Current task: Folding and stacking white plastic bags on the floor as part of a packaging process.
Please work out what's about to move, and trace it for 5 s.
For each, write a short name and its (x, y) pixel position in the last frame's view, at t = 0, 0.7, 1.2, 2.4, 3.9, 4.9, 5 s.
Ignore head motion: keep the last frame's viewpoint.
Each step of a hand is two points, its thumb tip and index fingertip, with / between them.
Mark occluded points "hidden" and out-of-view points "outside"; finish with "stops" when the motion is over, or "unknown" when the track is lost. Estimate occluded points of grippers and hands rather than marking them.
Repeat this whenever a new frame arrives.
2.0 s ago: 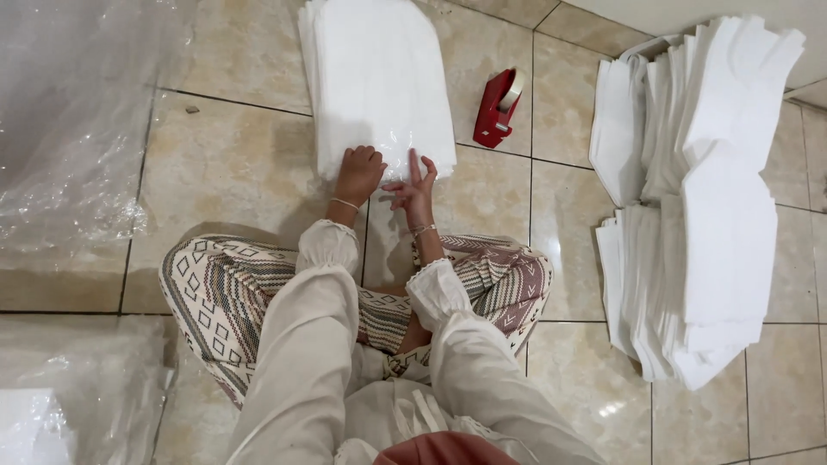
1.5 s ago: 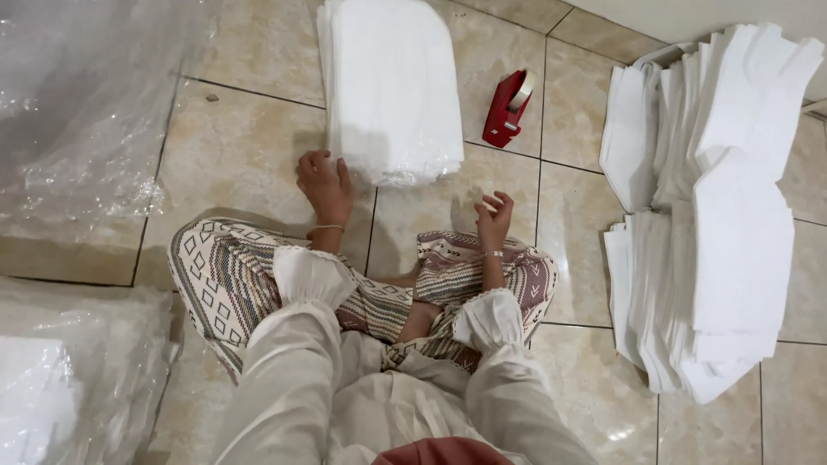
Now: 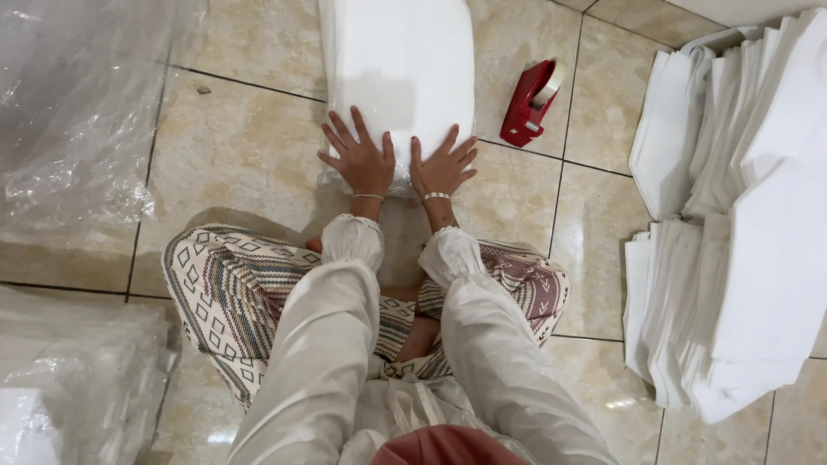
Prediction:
plastic-wrapped pack of white bags: (398, 84) (397, 82) (399, 105) (405, 150) (400, 152) outside outside
left hand: (385, 134)/(354, 108) (385, 135)/(354, 109) (383, 165)/(350, 139) (382, 204)/(350, 177) (378, 194)/(334, 169) outside outside
right hand: (415, 139)/(456, 128) (414, 140)/(456, 130) (410, 171)/(454, 160) (411, 213)/(454, 201) (421, 202)/(467, 193) outside outside

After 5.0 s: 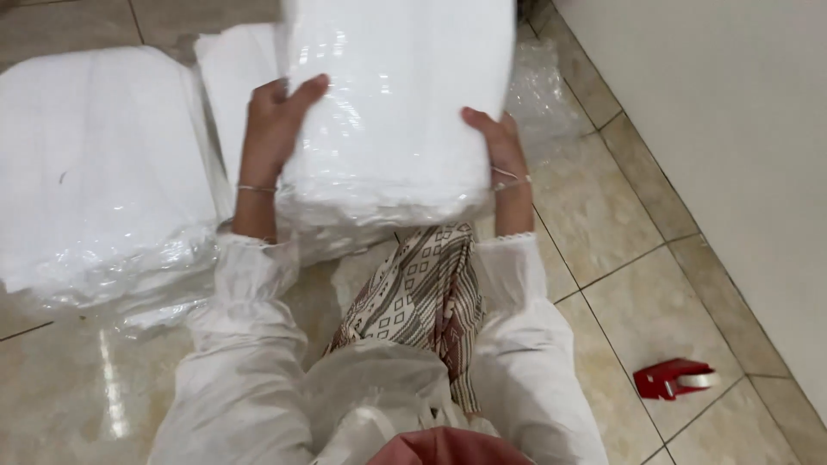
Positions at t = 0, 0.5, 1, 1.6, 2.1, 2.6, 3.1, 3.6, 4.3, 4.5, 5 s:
plastic-wrapped pack of white bags: (394, 85) (327, 88) hidden hidden hidden hidden hidden hidden hidden hidden hidden
white tote bag: hidden hidden hidden hidden hidden hidden outside outside outside outside (563, 339)
left hand: (326, 78)/(278, 106) (239, 116)/(204, 107) outside/(625, 457) outside outside outside outside outside outside outside (543, 273)/(549, 271)
right hand: (463, 114)/(460, 102) (483, 142)/(485, 133) (627, 454)/(633, 449) outside outside outside outside outside outside outside (537, 365)/(559, 340)

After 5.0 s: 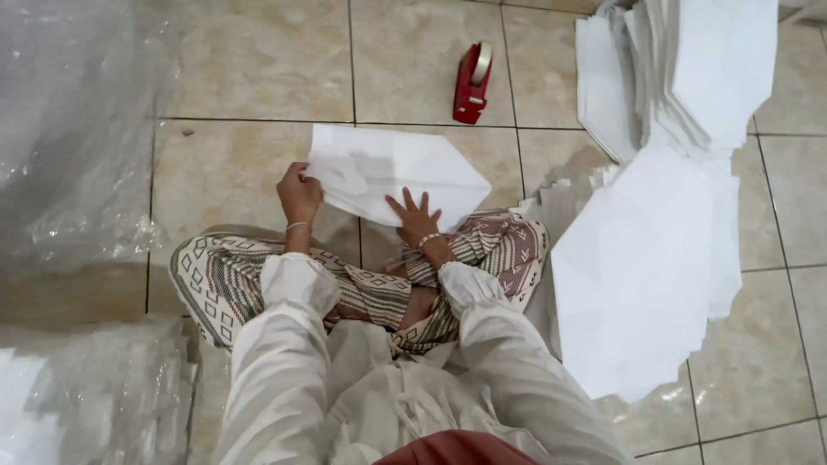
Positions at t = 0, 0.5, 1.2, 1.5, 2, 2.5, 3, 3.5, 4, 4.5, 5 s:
white tote bag: (394, 174) (396, 175) (395, 182) (395, 181) (365, 176) (365, 176) (365, 176) hidden hidden hidden hidden
white tote bag: hidden hidden hidden (634, 259) (647, 281) (709, 226) (508, 140) (391, 170) (386, 168) (383, 168) (393, 174)
left hand: (309, 179)/(310, 169) (394, 209)/(393, 204) (284, 168)/(263, 157) (338, 161)/(327, 140) (546, 257)/(582, 237) (545, 255)/(545, 206) (390, 175)/(366, 159) (343, 196)/(328, 177) (350, 220)/(326, 160) (330, 235)/(313, 173) (560, 259)/(558, 220)
right hand: (400, 230)/(386, 197) (391, 233)/(387, 195) (380, 227)/(385, 198) (381, 225)/(385, 194) (548, 277)/(599, 251) (683, 261)/(705, 259) (534, 188)/(525, 170) (424, 209)/(420, 209) (444, 197)/(488, 173) (442, 191)/(471, 166) (590, 272)/(648, 253)

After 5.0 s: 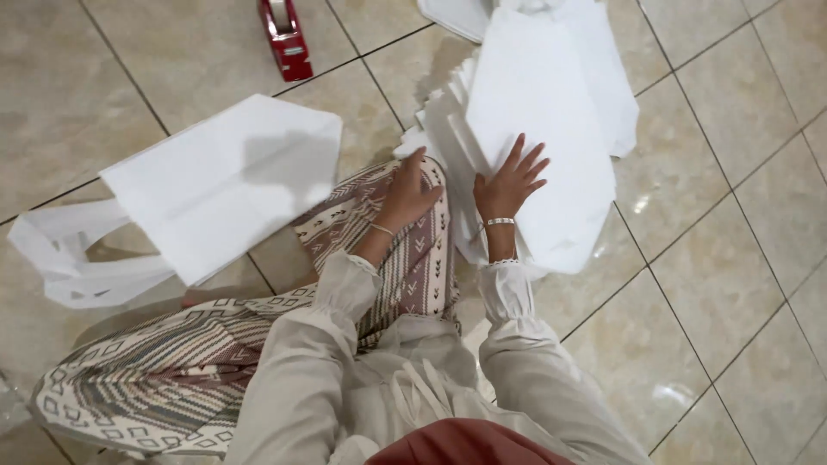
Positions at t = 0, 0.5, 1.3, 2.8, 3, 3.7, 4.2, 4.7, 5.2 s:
white tote bag: (540, 136) (507, 65) (229, 168) (223, 183) (223, 183) (223, 183) hidden hidden hidden
white tote bag: hidden hidden (539, 127) (539, 127) (539, 127) (504, 55) (239, 158) (219, 165) (225, 162)
left hand: (441, 187)/(423, 146) (448, 253)/(400, 156) (186, 240)/(148, 229) (236, 219)/(200, 194) (363, 170)/(341, 137) (404, 225)/(381, 152) (154, 260)/(119, 248) (233, 225)/(232, 222) (201, 227)/(187, 200)
right hand: (482, 179)/(523, 137) (489, 144)/(510, 127) (282, 188)/(279, 192) (302, 190)/(297, 155) (462, 160)/(501, 123) (474, 136)/(489, 110) (257, 210)/(253, 213) (249, 208)/(250, 168) (266, 209)/(250, 176)

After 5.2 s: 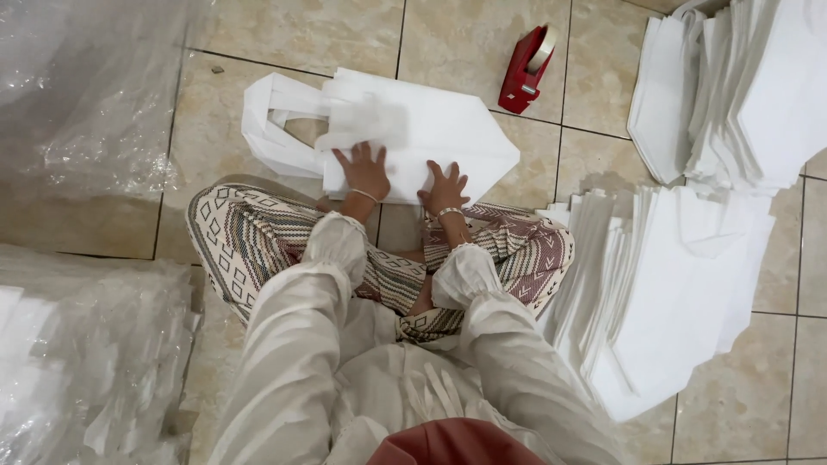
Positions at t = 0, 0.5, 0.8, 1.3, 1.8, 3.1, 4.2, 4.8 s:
white tote bag: (416, 139) (419, 146) (391, 144) (391, 144) (391, 144) (391, 144) hidden hidden
white tote bag: (672, 297) (672, 297) (672, 297) (672, 297) (599, 245) (415, 127) (420, 149) (389, 144)
left hand: (378, 175)/(382, 149) (310, 134)/(278, 124) (381, 161)/(356, 134) (609, 292)/(620, 265) (588, 195)/(565, 121) (350, 169)/(338, 140) (393, 205)/(391, 192) (599, 256)/(620, 232)
right hand: (421, 194)/(429, 163) (423, 198)/(432, 167) (423, 197)/(432, 166) (632, 291)/(699, 288) (576, 300)/(577, 269) (436, 161)/(439, 148) (418, 198)/(423, 173) (616, 277)/(687, 282)

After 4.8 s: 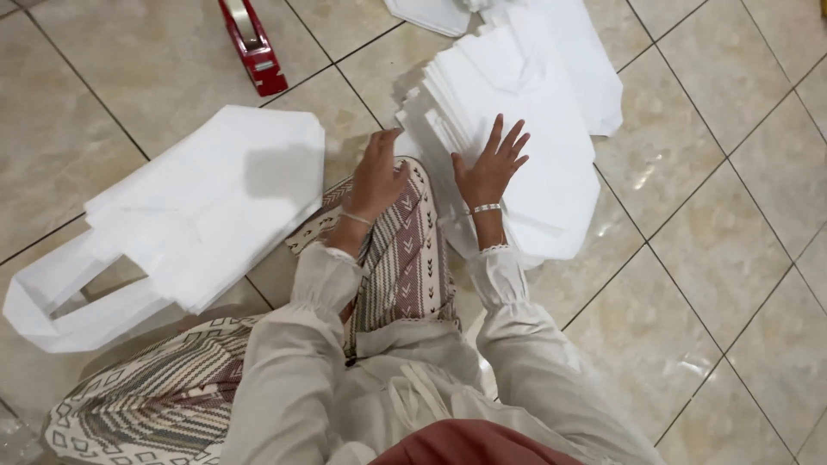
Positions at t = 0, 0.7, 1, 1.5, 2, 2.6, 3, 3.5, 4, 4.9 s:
white tote bag: (523, 142) (352, 152) (258, 183) (182, 143) (212, 198) (227, 194) (221, 191) (227, 188) (220, 193) (251, 204)
left hand: (406, 166)/(403, 131) (248, 186)/(224, 127) (179, 246)/(114, 233) (152, 263)/(124, 254) (68, 290)/outside (235, 247)/(231, 235) (147, 268)/(95, 260) (225, 245)/(202, 236) (115, 260)/(65, 296) (163, 241)/(134, 253)
right hand: (456, 158)/(501, 117) (343, 230)/(335, 186) (271, 194)/(232, 169) (224, 200)/(175, 178) (246, 272)/(205, 254) (274, 240)/(252, 219) (271, 238)/(251, 217) (270, 238)/(250, 217) (272, 238)/(252, 215) (311, 168)/(317, 146)

